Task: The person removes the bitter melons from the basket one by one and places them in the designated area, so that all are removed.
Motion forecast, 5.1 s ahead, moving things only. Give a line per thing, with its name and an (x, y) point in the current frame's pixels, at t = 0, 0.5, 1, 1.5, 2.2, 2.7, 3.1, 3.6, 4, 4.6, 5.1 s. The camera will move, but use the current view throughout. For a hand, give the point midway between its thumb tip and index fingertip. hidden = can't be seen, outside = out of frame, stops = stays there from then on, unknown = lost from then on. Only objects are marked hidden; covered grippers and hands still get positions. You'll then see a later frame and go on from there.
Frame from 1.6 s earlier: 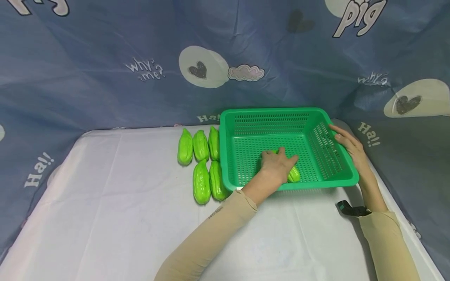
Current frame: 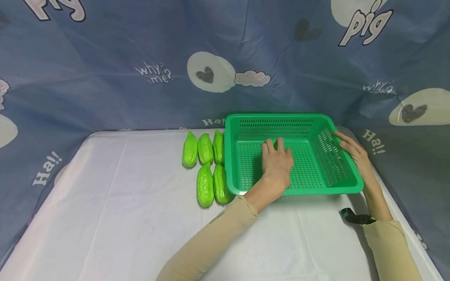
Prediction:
green bitter melon: (281, 160) (285, 154) (276, 160) (251, 161) (197, 170) (188, 187) (188, 193) (189, 194) (188, 190) stops
left hand: (281, 167) (289, 164) (280, 167) (253, 166) (199, 175) (189, 191) (187, 198) (189, 195) (186, 192) stops

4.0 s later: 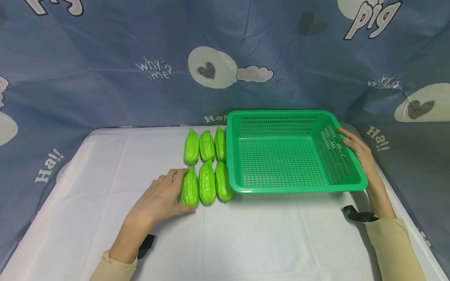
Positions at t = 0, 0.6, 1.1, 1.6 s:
left hand: (188, 189) (188, 186) (187, 189) (186, 178)

